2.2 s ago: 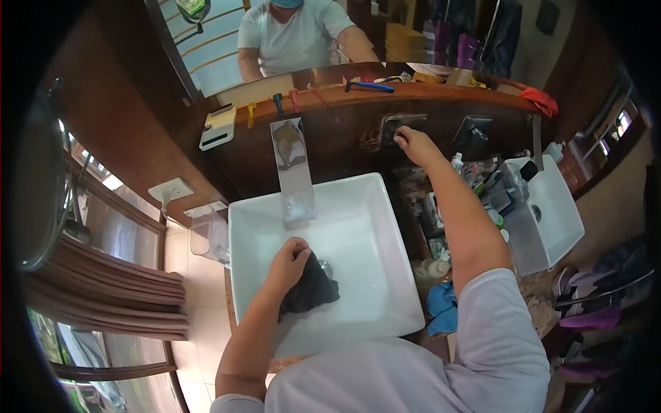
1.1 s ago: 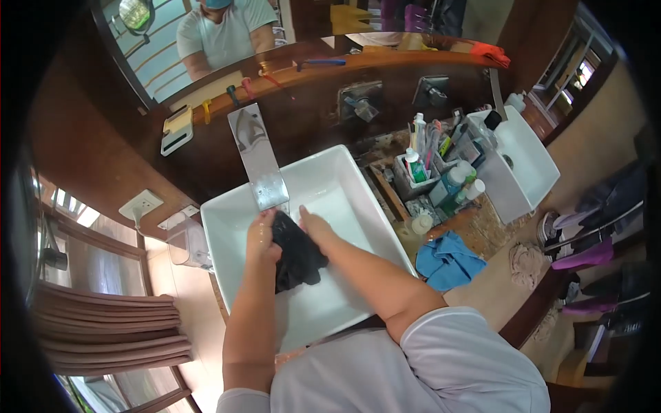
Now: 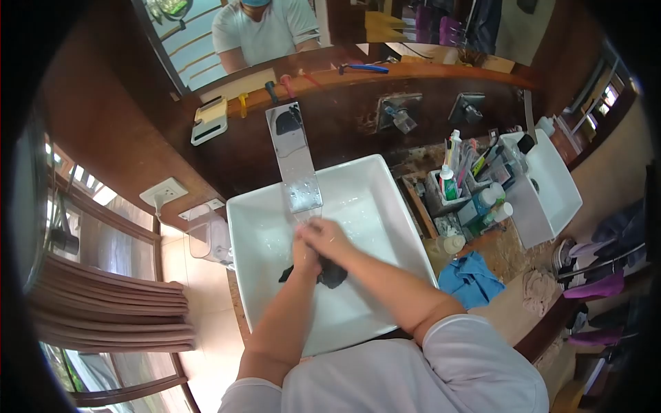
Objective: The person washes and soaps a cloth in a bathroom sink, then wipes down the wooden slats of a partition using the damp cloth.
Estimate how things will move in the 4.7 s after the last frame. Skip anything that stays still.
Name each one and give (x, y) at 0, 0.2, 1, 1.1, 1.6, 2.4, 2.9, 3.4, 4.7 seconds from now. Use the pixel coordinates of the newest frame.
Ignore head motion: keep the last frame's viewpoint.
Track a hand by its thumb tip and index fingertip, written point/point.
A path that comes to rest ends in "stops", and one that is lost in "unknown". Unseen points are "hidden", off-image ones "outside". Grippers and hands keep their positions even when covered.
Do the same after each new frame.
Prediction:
dark grey cloth: (327, 272) (334, 259) (334, 260) (327, 273) (330, 239) (308, 233) (299, 255) (299, 259) (334, 237)
left hand: (301, 225)/(312, 220) (314, 219)/(323, 221) (312, 225)/(325, 229) (311, 225)/(321, 226) (315, 223)/(321, 230) (286, 213)/(302, 211) (298, 236)/(310, 228) (293, 235)/(309, 227) (336, 236)/(326, 227)
right hand: (300, 231)/(306, 231) (319, 211)/(330, 223) (322, 214)/(325, 220) (309, 224)/(313, 227) (333, 202)/(330, 206) (325, 247)/(325, 239) (281, 258)/(295, 256) (293, 240)/(298, 242) (333, 199)/(342, 207)

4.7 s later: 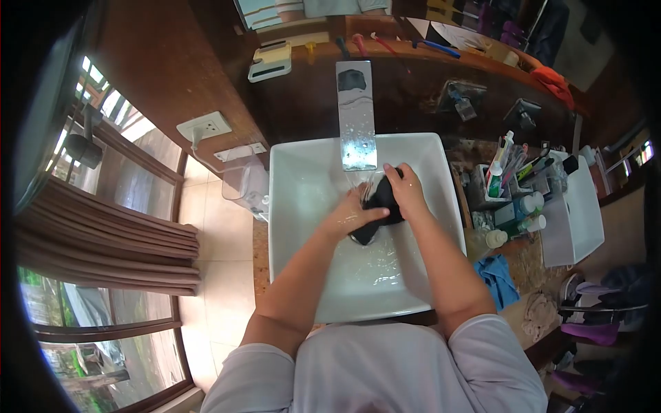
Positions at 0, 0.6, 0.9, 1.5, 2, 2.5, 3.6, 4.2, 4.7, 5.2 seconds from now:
dark grey cloth: (379, 205) (362, 194) (364, 195) (357, 188) (374, 211) (375, 221) (370, 208) (384, 209) (371, 229) (368, 228)
yellow liquid soap bottle: (485, 244) (485, 244) (485, 244) (485, 244) (485, 244) (485, 244) (485, 244) (485, 244) (467, 214) (449, 191)
chrome tap handle: (463, 106) (462, 105) (456, 93) (463, 103) stops
left hand: (384, 204)/(374, 193) (360, 200)/(349, 167) (364, 202)/(352, 171) (368, 193)/(355, 186) (376, 188)/(375, 180) (382, 198)/(382, 194) (365, 202)/(366, 196) (363, 204)/(368, 208) (356, 200)/(370, 202) (355, 197)/(371, 201)
right hand: (385, 167)/(392, 177) (442, 107)/(452, 99) (444, 97)/(448, 84) (390, 166)/(388, 173) (378, 189)/(377, 170) (391, 191)/(360, 203) (373, 232)/(383, 186) (474, 248)/(487, 235) (456, 226)/(448, 207) (441, 194)/(432, 183)

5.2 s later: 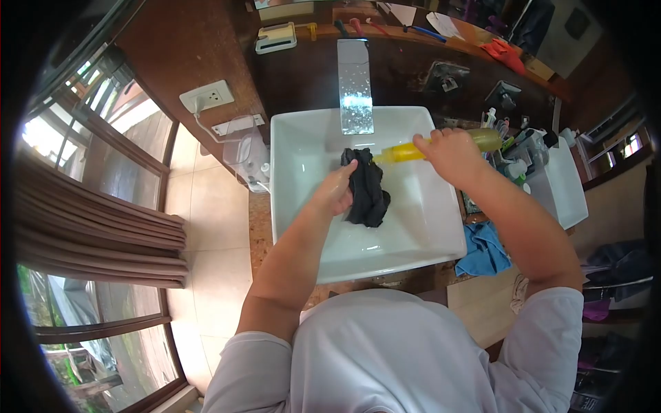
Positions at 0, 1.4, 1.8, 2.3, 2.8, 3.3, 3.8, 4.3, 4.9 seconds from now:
dark grey cloth: (367, 190) (379, 195) (376, 214) (366, 197) (372, 191) (371, 187) (370, 187) (358, 191) (367, 186)
yellow liquid soap bottle: (442, 147) (470, 174) stops
left hand: (353, 160)/(368, 165) (390, 189)/(387, 190) (349, 166)/(356, 164) (347, 151)/(362, 157) (370, 159)/(371, 164) (364, 154)/(366, 159) (362, 156)/(365, 158) (330, 156)/(341, 159) (349, 148)/(351, 150)
right hand: (434, 152)/(426, 142) (416, 173)/(438, 138) (349, 171)/(354, 170) (356, 146)/(364, 154) (438, 80)/(447, 75) (438, 70)/(441, 70) (440, 80)/(446, 76) (337, 175)/(342, 177) (366, 172)/(369, 175)

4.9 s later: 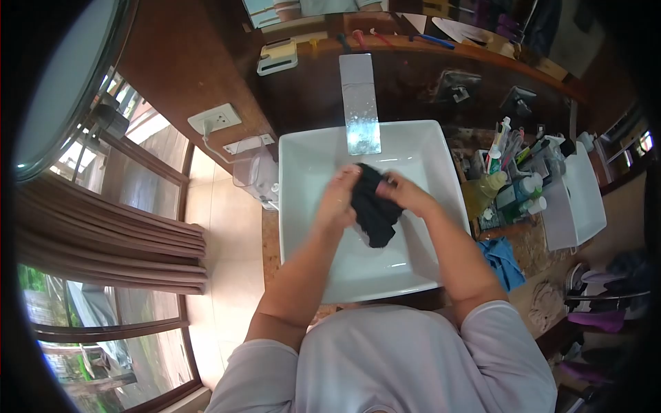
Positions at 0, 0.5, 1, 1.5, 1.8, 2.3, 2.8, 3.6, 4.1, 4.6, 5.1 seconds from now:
dark grey cloth: (375, 206) (377, 226) (374, 211) (374, 212) (372, 212) (362, 210) (377, 209) (370, 202) (349, 198) (364, 202) (363, 194)
left hand: (355, 169)/(358, 170) (355, 183)/(371, 187) (361, 169)/(366, 175) (359, 182)/(366, 187) (361, 180)/(372, 185) (345, 182)/(347, 182) (369, 180)/(376, 190) (354, 176)/(368, 180) (319, 169)/(325, 170) (352, 181)/(360, 182) (343, 176)/(348, 175)
right hand: (374, 192)/(378, 194) (364, 179)/(372, 188) (367, 198)/(368, 187) (365, 174)/(374, 185) (362, 168)/(372, 180) (349, 182)/(355, 185) (366, 170)/(374, 176) (365, 171)/(373, 182) (359, 206)/(359, 204) (356, 174)/(369, 185) (373, 186)/(381, 180)

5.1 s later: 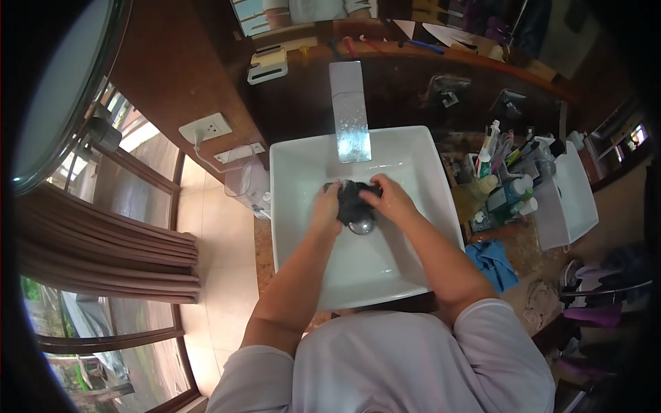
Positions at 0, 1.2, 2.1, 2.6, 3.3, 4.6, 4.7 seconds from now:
dark grey cloth: (354, 201) (366, 203) (377, 213) (355, 199) (365, 212) (352, 210) (351, 208)
chrome tap handle: (449, 98) (442, 85) (450, 101) stops
left hand: (334, 183)/(339, 182) (355, 182)/(357, 182) (343, 189)/(349, 192) (335, 172)/(339, 174) (350, 177)/(359, 185) (351, 179)/(349, 180) (349, 178)/(345, 180)
right hand: (364, 193)/(372, 187) (443, 88)/(438, 87) (339, 206)/(344, 201) (369, 220)/(370, 210) (368, 179)/(377, 188) (341, 222)/(339, 196) (337, 220)/(340, 197)

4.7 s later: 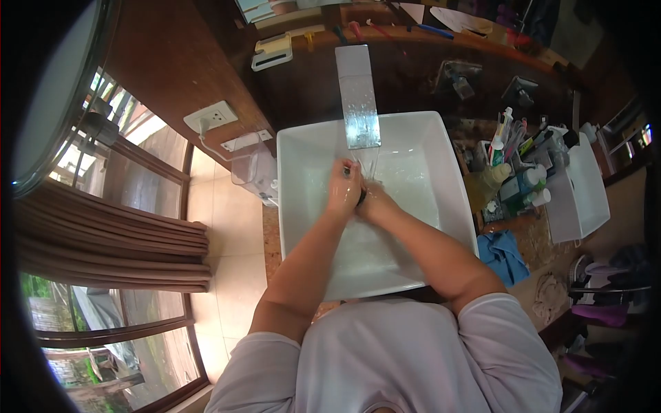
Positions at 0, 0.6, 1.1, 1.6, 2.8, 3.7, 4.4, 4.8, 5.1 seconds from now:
dark grey cloth: (360, 195) (359, 194) (374, 172) (381, 161) (370, 199) (370, 188) (372, 169) (381, 180) (375, 175)
chrome tap handle: (462, 87) (462, 87) (462, 87) (462, 87) (462, 87) (462, 87) (462, 87) (456, 75) (453, 72)
left hand: (358, 165)/(354, 166) (351, 176)/(353, 162) (370, 177)/(364, 169) (377, 185)/(371, 167) (372, 173)/(369, 170) (351, 165)/(352, 158) (378, 188)/(362, 165) (385, 193)/(373, 168) (381, 187)/(369, 167)
right hand: (346, 207)/(349, 184) (367, 182)/(365, 175) (388, 159)/(387, 147) (404, 142)/(401, 141) (357, 210)/(358, 183) (370, 176)/(369, 172) (405, 139)/(409, 128) (454, 84)/(447, 69) (454, 82)/(448, 74)

